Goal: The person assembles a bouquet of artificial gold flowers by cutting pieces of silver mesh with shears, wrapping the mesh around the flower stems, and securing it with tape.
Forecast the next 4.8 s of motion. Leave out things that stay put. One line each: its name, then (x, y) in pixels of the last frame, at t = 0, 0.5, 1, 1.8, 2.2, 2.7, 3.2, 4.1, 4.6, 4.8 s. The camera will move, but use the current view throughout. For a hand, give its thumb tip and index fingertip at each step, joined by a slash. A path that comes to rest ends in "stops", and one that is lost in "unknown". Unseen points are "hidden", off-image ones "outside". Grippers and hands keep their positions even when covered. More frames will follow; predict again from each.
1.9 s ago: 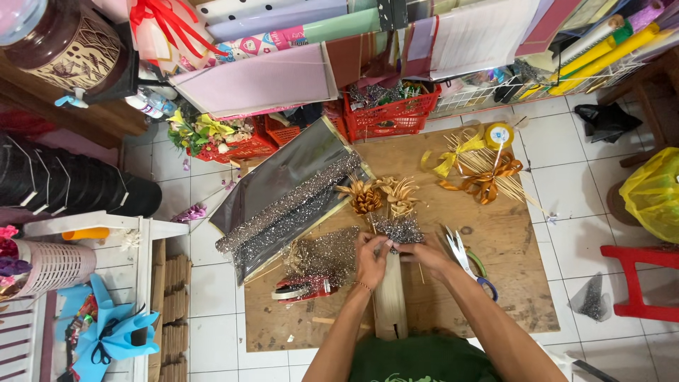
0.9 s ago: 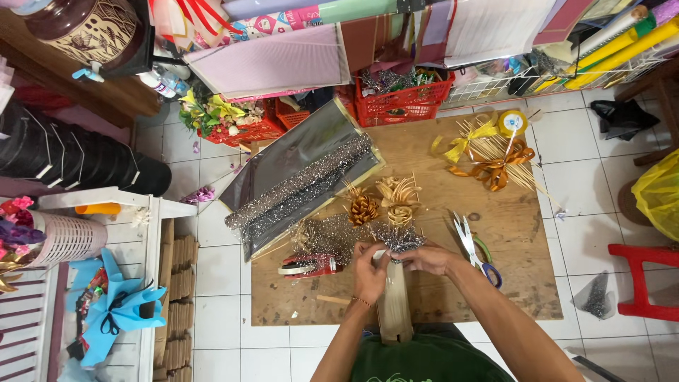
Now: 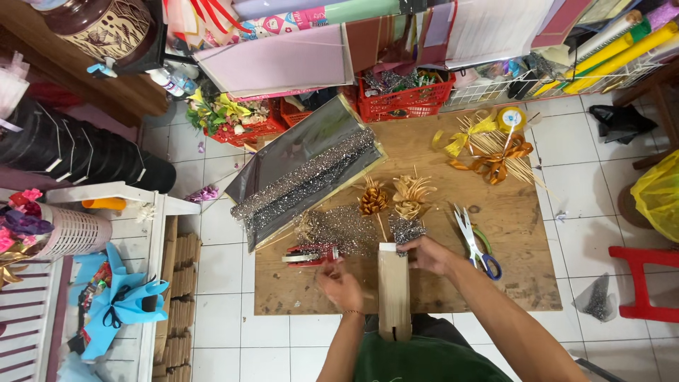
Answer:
gold flower bouquet with cardboard handle: (395, 231) (387, 236) (396, 231) (368, 233) (360, 234) (352, 236) (357, 239) stops
left hand: (340, 256)/(327, 261) (325, 253)/(322, 261) (318, 261)/(329, 265) (349, 254)/(349, 253) (338, 272)/(347, 267) (362, 265)/(362, 267) (373, 268)/(383, 271) (346, 256)/(327, 263) (344, 266)/(345, 259) (342, 266)/(344, 260)
right hand: (399, 248)/(396, 240) (388, 257)/(388, 247) (398, 252)/(403, 238) (372, 258)/(378, 245) (360, 259)/(373, 244) (347, 258)/(364, 249) (351, 262)/(375, 249) (364, 259)/(373, 244) (368, 266)/(375, 249) (360, 263)/(371, 247)

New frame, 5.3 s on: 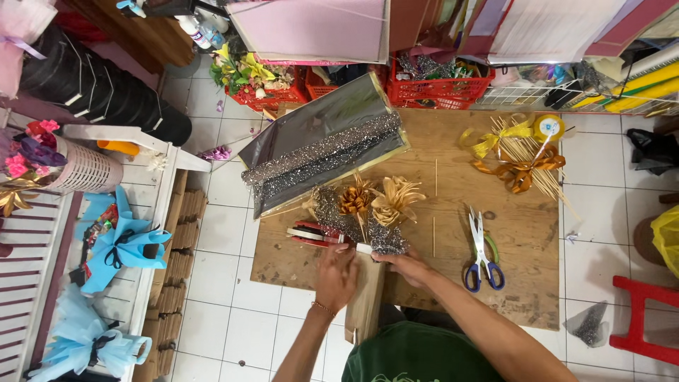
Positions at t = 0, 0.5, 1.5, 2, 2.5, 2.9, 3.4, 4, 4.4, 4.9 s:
gold flower bouquet with cardboard handle: (373, 231) (374, 233) (344, 221) (335, 218) (338, 218) (354, 214) (362, 209) (391, 201) (404, 197) (409, 193)
left hand: (356, 263)/(355, 254) (377, 260)/(355, 253) (345, 245)/(321, 229) (341, 248)/(322, 231) (343, 241)/(323, 227) (362, 239)/(343, 225) (370, 234)/(352, 218) (396, 227)/(377, 216) (332, 202)/(300, 200) (322, 207)/(332, 215)
right hand: (370, 258)/(376, 243) (384, 268)/(385, 252) (348, 270)/(345, 264) (341, 244)/(337, 232) (380, 240)/(370, 225) (387, 250)/(387, 200) (389, 241)/(389, 221) (403, 227)/(405, 220) (404, 218)/(416, 208) (391, 237)/(396, 243)

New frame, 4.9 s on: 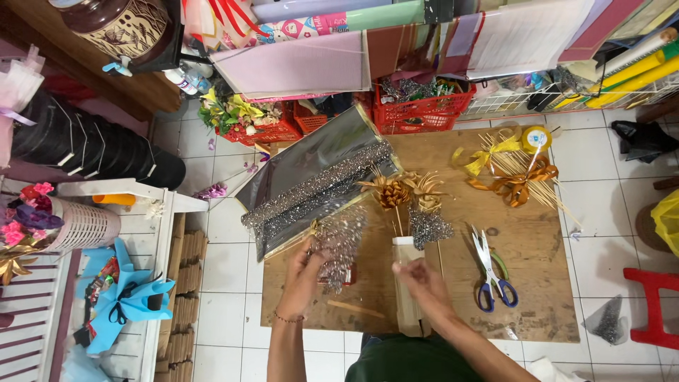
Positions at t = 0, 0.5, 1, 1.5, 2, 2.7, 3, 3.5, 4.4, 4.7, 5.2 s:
piece of glittery silver mesh: (338, 244) (362, 270) (358, 271) (365, 258) (380, 283) (407, 252) (411, 251) (410, 255) (413, 261) (387, 251) (396, 250)
left hand: (325, 250)/(337, 256) (319, 301)/(305, 282) (311, 275)/(295, 268) (353, 266)/(357, 262) (374, 275)/(367, 279) (385, 276)/(391, 275) (389, 271)/(391, 268) (391, 274)/(395, 272) (401, 281)/(404, 281) (383, 265)/(386, 266) (393, 267)/(391, 259)
right hand: (398, 268)/(404, 273) (391, 271)/(429, 256) (413, 262)/(409, 261) (385, 302)/(371, 284) (378, 285)/(386, 271) (394, 264)/(415, 289) (392, 268)/(416, 289) (391, 273)/(396, 268) (403, 282)/(402, 284) (399, 265)/(398, 257) (397, 267)/(394, 263)

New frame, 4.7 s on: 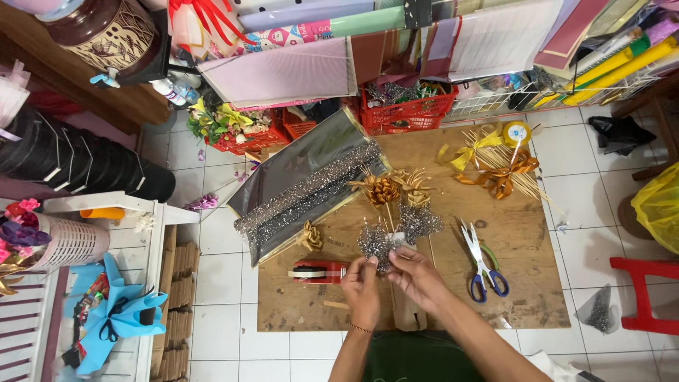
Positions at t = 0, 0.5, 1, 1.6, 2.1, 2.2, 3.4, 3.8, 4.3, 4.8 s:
piece of glittery silver mesh: (378, 245) (387, 244) (379, 249) (390, 221) (389, 219) (391, 218) (390, 225) (389, 218) (394, 223) (396, 221)
left hand: (375, 260)/(379, 261) (385, 261)/(383, 255) (385, 268)/(386, 266) (391, 239)/(391, 236) (387, 242)/(387, 241) (389, 244)/(387, 238) (391, 242)/(390, 242) (397, 234)/(393, 233) (391, 242)/(391, 245) (394, 237)/(392, 242)
right hand: (391, 259)/(390, 252) (389, 261)/(385, 258) (383, 264)/(388, 264) (397, 241)/(393, 237) (385, 244)/(382, 247) (388, 240)/(383, 243) (405, 230)/(398, 236) (398, 227)/(393, 229) (406, 234)/(405, 228) (398, 242)/(410, 243)

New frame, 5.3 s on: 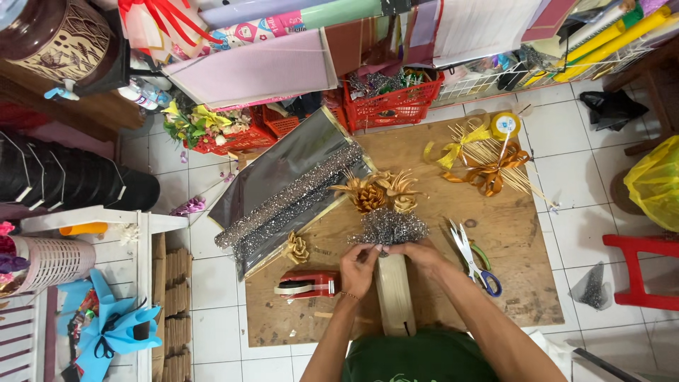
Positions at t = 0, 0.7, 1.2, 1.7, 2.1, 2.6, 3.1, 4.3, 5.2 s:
gold flower bouquet with cardboard handle: (387, 228) (388, 233) (393, 235) (390, 236) (388, 230) (359, 249) (346, 264) (349, 268) (363, 262)
piece of glittery silver mesh: (382, 229) (376, 237) (381, 242) (379, 244) (378, 237) (354, 253) (340, 270) (341, 273) (354, 266)
left hand: (382, 248)/(377, 246) (374, 256)/(373, 254) (379, 257)/(378, 258) (378, 260)/(376, 261) (372, 253)/(372, 252) (316, 285)/(320, 282) (338, 291)/(339, 295) (356, 291)/(357, 301) (336, 300)/(339, 292)
right hand: (383, 254)/(397, 244) (380, 259)/(393, 256) (381, 270)/(415, 253) (383, 271)/(405, 264) (361, 254)/(388, 246) (348, 274)/(363, 265) (344, 289)/(341, 286) (337, 287)/(351, 293) (354, 285)/(360, 280)

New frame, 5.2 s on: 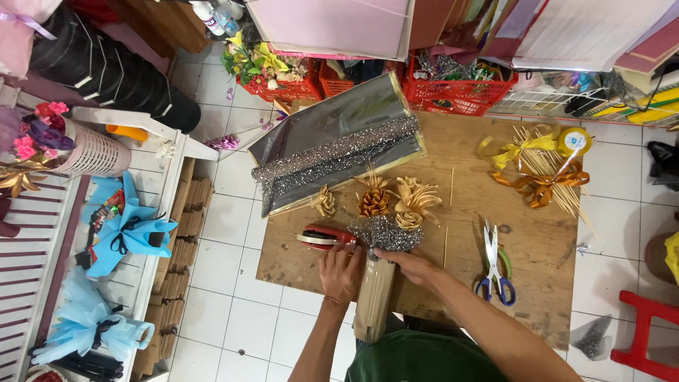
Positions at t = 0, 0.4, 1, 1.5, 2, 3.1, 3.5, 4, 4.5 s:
gold flower bouquet with cardboard handle: (387, 232) (383, 232) (386, 244) (397, 250) (399, 244) (399, 246) (398, 239) (403, 247) (405, 249)
piece of glittery silver mesh: (377, 233) (373, 232) (377, 255) (376, 270) (384, 274) (386, 282) (384, 274) hidden hidden
left hand: (355, 255)/(360, 249) (355, 255)/(360, 249) (362, 276)/(366, 267) (375, 279)/(372, 291) (356, 273)/(355, 290) (378, 264)/(366, 238) (336, 255)/(333, 240) (418, 262)/(401, 252) (431, 266)/(411, 256)
right hand: (373, 250)/(377, 249) (368, 251)/(371, 247) (374, 275)/(381, 247) (387, 291)/(400, 257) (388, 286)/(393, 254) (386, 288)/(393, 257) (383, 287)/(391, 255) (381, 283)/(388, 253) (416, 274)/(419, 249)

